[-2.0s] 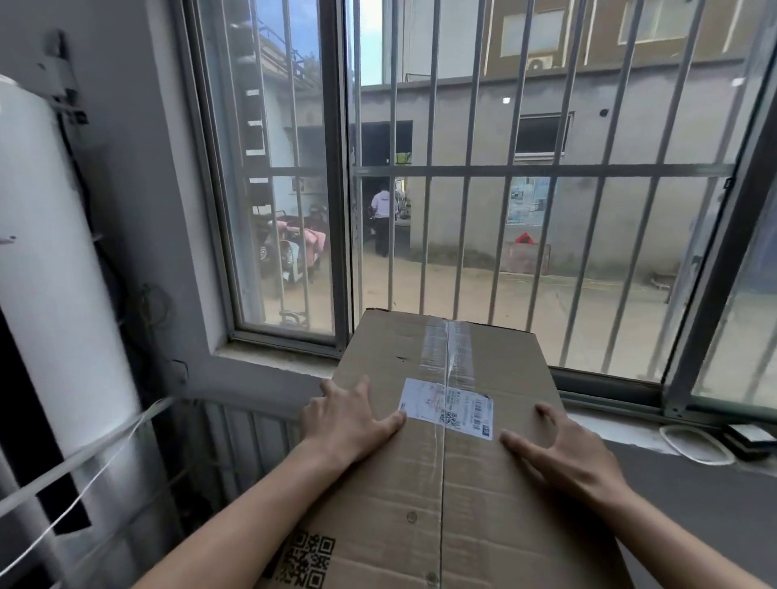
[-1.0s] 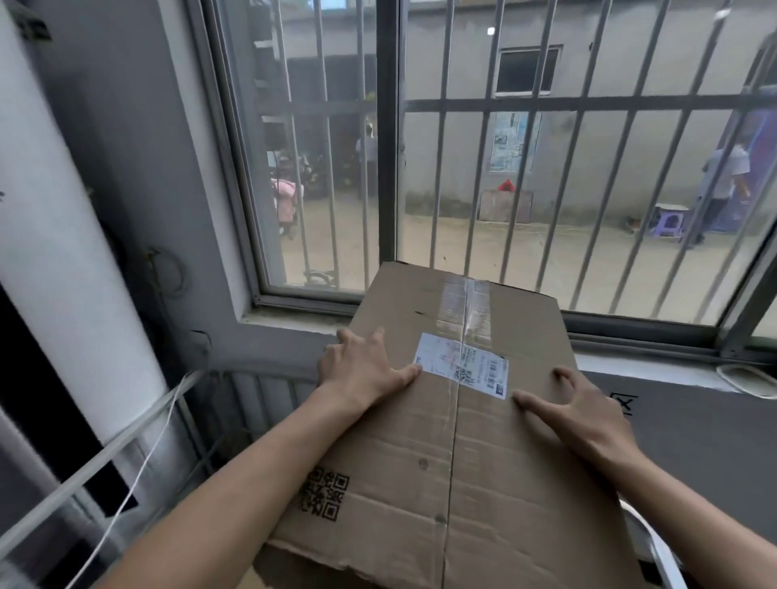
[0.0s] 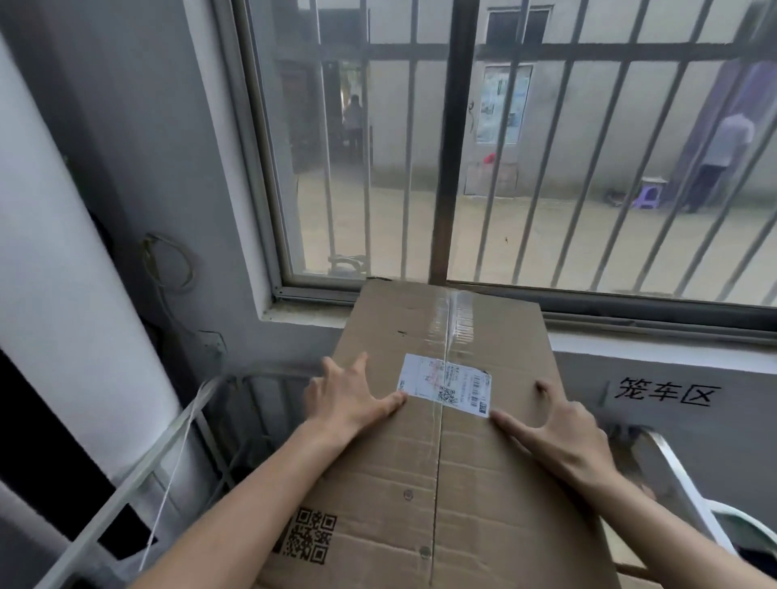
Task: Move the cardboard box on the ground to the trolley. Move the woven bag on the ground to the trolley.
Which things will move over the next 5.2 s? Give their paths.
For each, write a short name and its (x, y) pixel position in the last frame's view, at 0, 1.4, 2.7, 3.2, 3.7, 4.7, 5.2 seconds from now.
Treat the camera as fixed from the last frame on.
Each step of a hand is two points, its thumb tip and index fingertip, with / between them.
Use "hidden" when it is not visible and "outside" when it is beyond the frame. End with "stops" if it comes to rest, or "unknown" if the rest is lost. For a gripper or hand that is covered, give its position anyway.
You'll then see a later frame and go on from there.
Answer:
taped cardboard box with shipping label and QR code: (442, 410) (374, 495) (384, 512) (385, 513) (389, 512) (411, 513) (411, 513)
left hand: (407, 392)/(363, 352) (354, 498)/(328, 461) (365, 505)/(337, 471) (366, 518)/(338, 483) (367, 517)/(337, 473) (385, 346)/(366, 339) (400, 334)/(376, 322)
right hand: (490, 410)/(534, 383) (395, 509)/(443, 490) (432, 532)/(442, 515) (436, 532)/(443, 519) (434, 539)/(440, 522) (561, 370)/(548, 362) (579, 371)/(581, 329)

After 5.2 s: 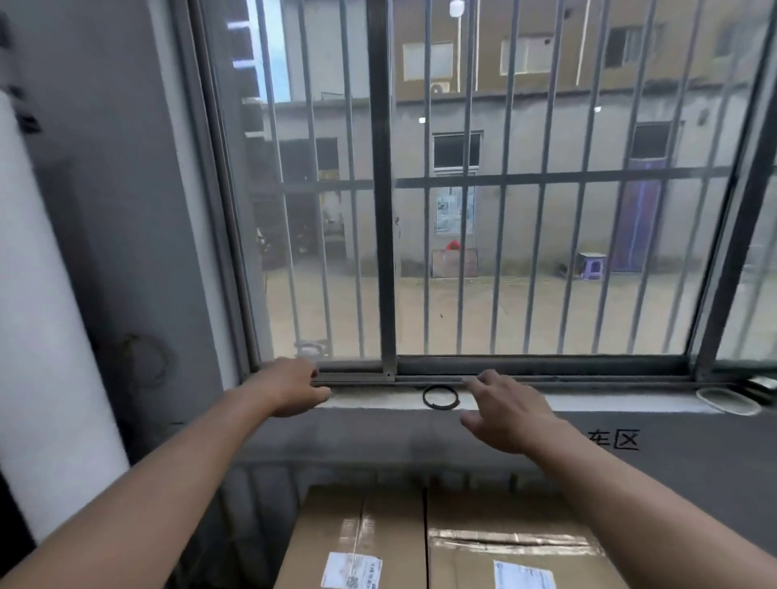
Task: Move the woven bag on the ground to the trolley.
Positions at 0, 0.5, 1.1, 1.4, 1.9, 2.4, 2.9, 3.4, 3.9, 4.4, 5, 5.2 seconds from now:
left hand: (327, 391)/(312, 386) (386, 441)/(368, 402) (488, 462)/(456, 425) (586, 477)/(538, 431) (628, 474)/(578, 424) (619, 485)/(571, 430) (683, 487)/(631, 436) outside outside outside outside outside
right hand: (458, 407)/(464, 378) (490, 451)/(508, 419) (662, 477)/(661, 445) outside/(766, 451) outside outside outside outside outside outside outside outside

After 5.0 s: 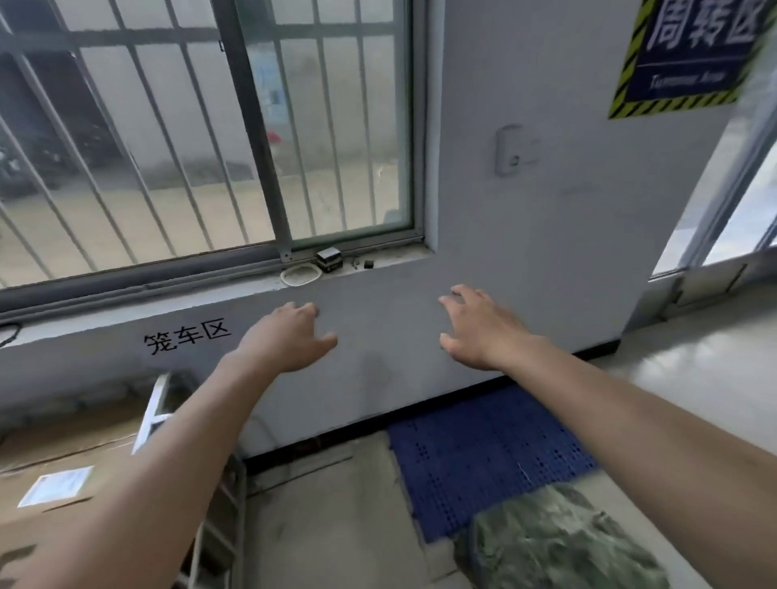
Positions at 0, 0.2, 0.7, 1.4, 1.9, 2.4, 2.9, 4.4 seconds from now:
left hand: (334, 333)/(314, 311) (369, 339)/(348, 316) (439, 380)/(416, 350) (593, 355)/(554, 335) (656, 329)/(604, 312) (645, 349)/(599, 329) (682, 393)/(635, 376) (566, 565)/(543, 536)
right hand: (441, 332)/(444, 293) (474, 337)/(472, 301) (560, 396)/(558, 360) (738, 368)/(720, 335) (772, 344)/(743, 315) (749, 346)/(725, 317) outside (602, 556)/(592, 505)

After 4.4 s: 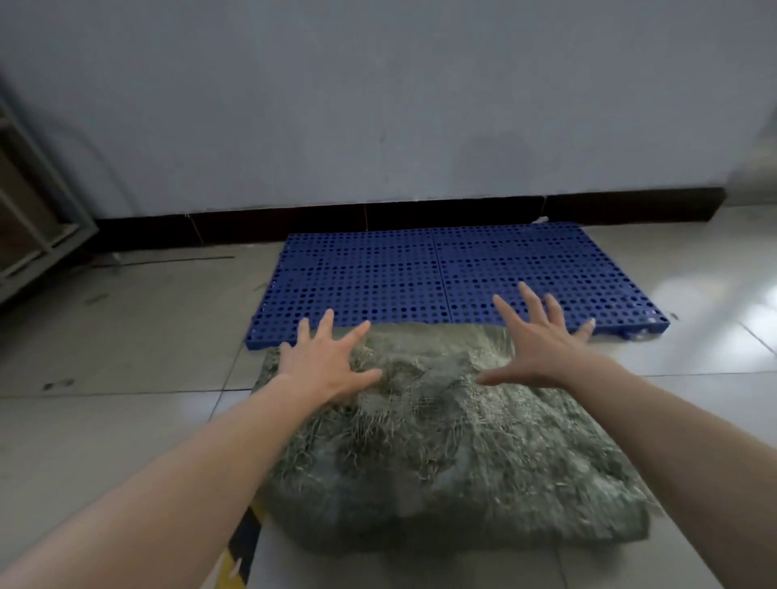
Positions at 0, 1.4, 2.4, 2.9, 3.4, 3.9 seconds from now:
green woven bag with frayed edge: (447, 435) (420, 444) (411, 439) (390, 342) outside hidden
left hand: (384, 373)/(367, 320) (402, 435)/(386, 353) (370, 377)/(389, 336) (314, 330)/(333, 261) outside unknown
right hand: (470, 378)/(496, 294) (429, 437)/(444, 352) (453, 420)/(438, 368) (441, 299)/(422, 243) outside unknown

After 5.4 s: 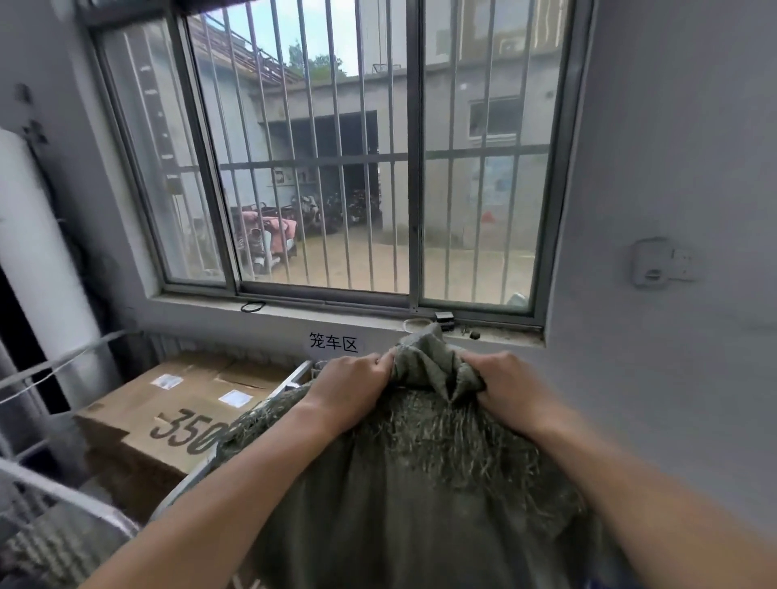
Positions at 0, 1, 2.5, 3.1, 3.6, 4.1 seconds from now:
green woven bag with frayed edge: (419, 480) (273, 371) (165, 325) (143, 320) (124, 306) (103, 317)
left hand: (372, 369)/(393, 346) (251, 312)/(271, 309) (172, 284)/(179, 285) (144, 279)/(161, 272) (123, 284)/(132, 269) (112, 287)/(123, 283)
right hand: (478, 377)/(437, 340) (315, 321)/(292, 304) (200, 289)/(198, 283) (179, 289)/(175, 282) (151, 284)/(144, 265) (138, 296)/(139, 281)

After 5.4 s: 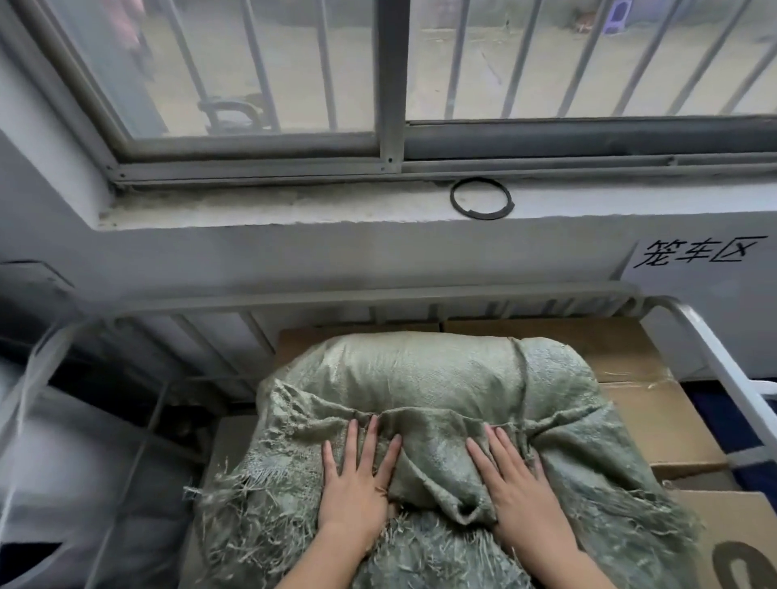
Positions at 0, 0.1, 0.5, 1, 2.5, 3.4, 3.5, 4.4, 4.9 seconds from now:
green woven bag with frayed edge: (437, 468) (437, 466) (441, 462) (431, 427) (433, 424) (482, 430) (468, 449) (440, 476) (464, 419)
left hand: (396, 490)/(393, 430) (394, 485)/(393, 430) (412, 494)/(398, 417) (393, 344)/(390, 314) (378, 350)/(391, 322) (358, 375)/(383, 361) (354, 410)/(378, 393) (399, 396)/(419, 294) (418, 132)/(433, 128)
right hand: (505, 558)/(473, 441) (510, 553)/(470, 440) (481, 511)/(465, 429) (447, 350)/(452, 319) (469, 313)/(464, 311) (512, 361)/(538, 364) (515, 443)/(538, 433) (474, 409)/(453, 363) (559, 172)/(549, 163)

